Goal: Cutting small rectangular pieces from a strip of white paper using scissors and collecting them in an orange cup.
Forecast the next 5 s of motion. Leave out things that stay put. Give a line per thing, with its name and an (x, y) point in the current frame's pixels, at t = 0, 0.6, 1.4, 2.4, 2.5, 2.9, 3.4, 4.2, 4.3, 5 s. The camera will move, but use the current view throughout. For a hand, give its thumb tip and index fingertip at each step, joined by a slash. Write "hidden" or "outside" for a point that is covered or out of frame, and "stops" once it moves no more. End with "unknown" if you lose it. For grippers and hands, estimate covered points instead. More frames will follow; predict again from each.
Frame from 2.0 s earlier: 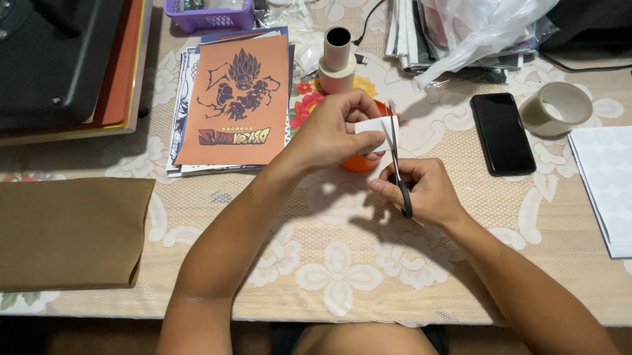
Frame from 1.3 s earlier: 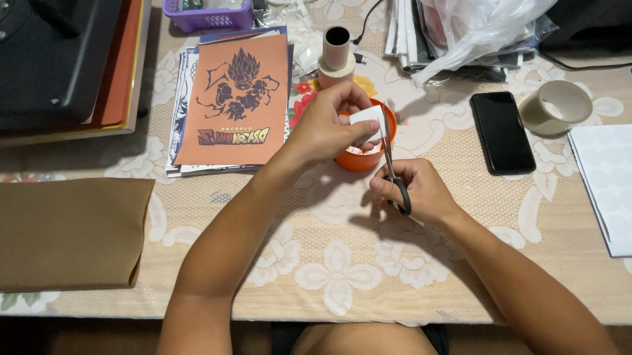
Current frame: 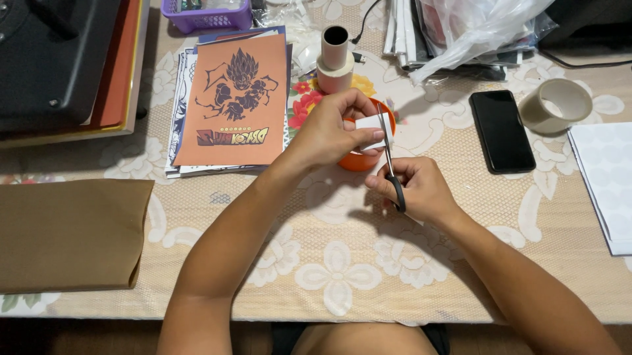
black-handled scissors: (390, 166) (389, 167) (391, 165) (391, 167) (391, 167) (390, 167) (389, 163) (418, 164) (412, 162) (447, 141)
orange plastic cup: (364, 140) (364, 140) (364, 140) (364, 140) (364, 140) (364, 140) (364, 140) (362, 124) (363, 120) (356, 118)
white paper strip: hidden hidden hidden hidden hidden hidden hidden (402, 195) (403, 194) (409, 156)
left hand: (380, 133)/(376, 114) (375, 126)/(374, 107) (375, 131)/(375, 110) (385, 136)/(378, 118) (385, 137)/(379, 118) (383, 136)/(374, 117) (372, 127)/(363, 115) (346, 156)/(352, 137) (344, 155)/(351, 133) (399, 171)/(391, 156)
right hand: (363, 182)/(374, 190) (361, 185)/(367, 194) (366, 179)/(374, 189) (367, 178)/(369, 190) (365, 178)/(368, 190) (362, 183)/(370, 194) (369, 173)/(375, 190) (404, 204)/(412, 161) (399, 197)/(407, 160) (418, 151)/(444, 122)

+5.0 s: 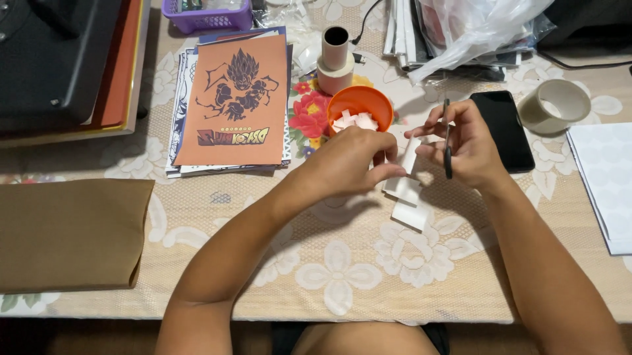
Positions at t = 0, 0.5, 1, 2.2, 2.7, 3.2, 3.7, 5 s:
black-handled scissors: (447, 141) (469, 143) (419, 157) (402, 160) (381, 147) (383, 148) (399, 157) (398, 163)
orange plastic cup: (360, 114) (360, 114) (360, 114) (360, 114) (360, 114) (363, 122) (373, 143) (369, 150)
white paper strip: (410, 156) (413, 155) (373, 111) (382, 125) (361, 114) (343, 111) (361, 128) (383, 125)
left hand: (400, 171)/(392, 156) (409, 155)/(402, 135) (377, 112)/(370, 91) (384, 121)/(374, 108) (360, 109)/(350, 96) (347, 112)/(344, 98) (366, 134)/(364, 113) (382, 126)/(380, 109)
right hand: (418, 150)/(444, 122) (416, 156)/(471, 137) (387, 171)/(393, 157) (373, 174)/(379, 178) (359, 160)/(367, 166) (364, 162)/(371, 172) (379, 169)/(384, 183) (369, 180)/(375, 184)

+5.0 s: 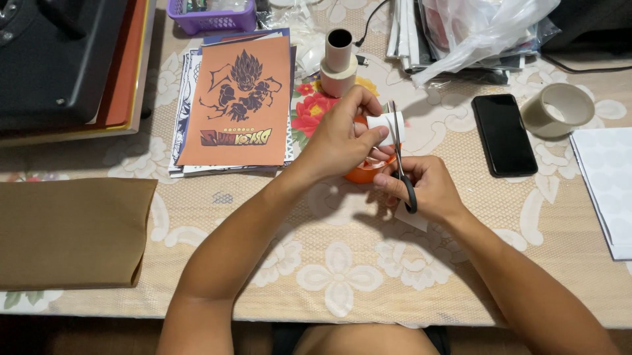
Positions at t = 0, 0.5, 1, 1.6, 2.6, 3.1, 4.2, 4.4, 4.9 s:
black-handled scissors: (400, 166) (396, 163) (395, 167) (399, 166) (395, 168) (393, 166) (455, 146) (440, 162) (438, 149)
orange plastic cup: (371, 153) (371, 153) (371, 153) (371, 153) (371, 153) (371, 153) (370, 145) (374, 124) (375, 124)
white paper strip: (385, 128) (382, 126) (377, 117) (388, 129) (387, 129) (385, 128) hidden hidden hidden
left hand: (384, 129)/(382, 112) (383, 128)/(379, 111) (379, 118)/(374, 108) (383, 130)/(383, 119) (384, 131)/(376, 121) (385, 133)/(377, 122) (346, 174)/(351, 148) (342, 148)/(350, 133) (354, 139)/(361, 119)
right hand: (370, 183)/(376, 187) (369, 181)/(380, 189) (368, 181)/(378, 196) (371, 181)/(376, 189) (362, 184)/(371, 197) (368, 182)/(375, 191) (419, 173)/(428, 135) (417, 199)/(427, 145) (418, 171)/(435, 144)

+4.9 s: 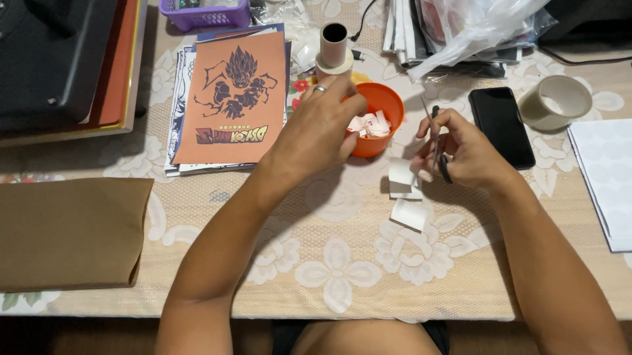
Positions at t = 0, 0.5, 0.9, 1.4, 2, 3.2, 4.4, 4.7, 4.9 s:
black-handled scissors: (436, 144) (455, 162) (450, 153) (413, 167) (404, 159) (394, 159) stops
white paper strip: (401, 174) (420, 141) (396, 112) (390, 115) (383, 119) (372, 115) (376, 113) stops
left hand: (352, 135)/(358, 115) (414, 135)/(398, 147) (398, 120)/(392, 103) (395, 119)/(393, 104) (388, 123)/(385, 114) (379, 115)/(374, 107) (385, 117)/(374, 110) (390, 124)/(378, 117) (388, 123)/(378, 114)
right hand: (416, 166)/(433, 139) (432, 145)/(462, 158) (403, 151)/(446, 124) (386, 185)/(390, 172) (377, 172)/(383, 172) (366, 174)/(371, 179) (369, 172)/(375, 180) stops

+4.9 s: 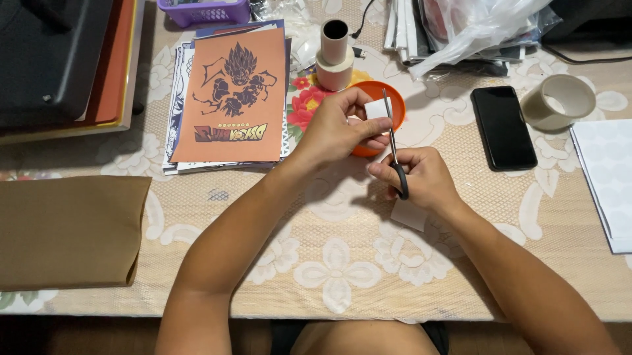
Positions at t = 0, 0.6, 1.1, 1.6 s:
white paper strip: (378, 112) (362, 102) (377, 107) (390, 119)
left hand: (389, 121)/(378, 113) (370, 104)/(374, 101) (376, 115)/(373, 98) (389, 126)/(380, 118)

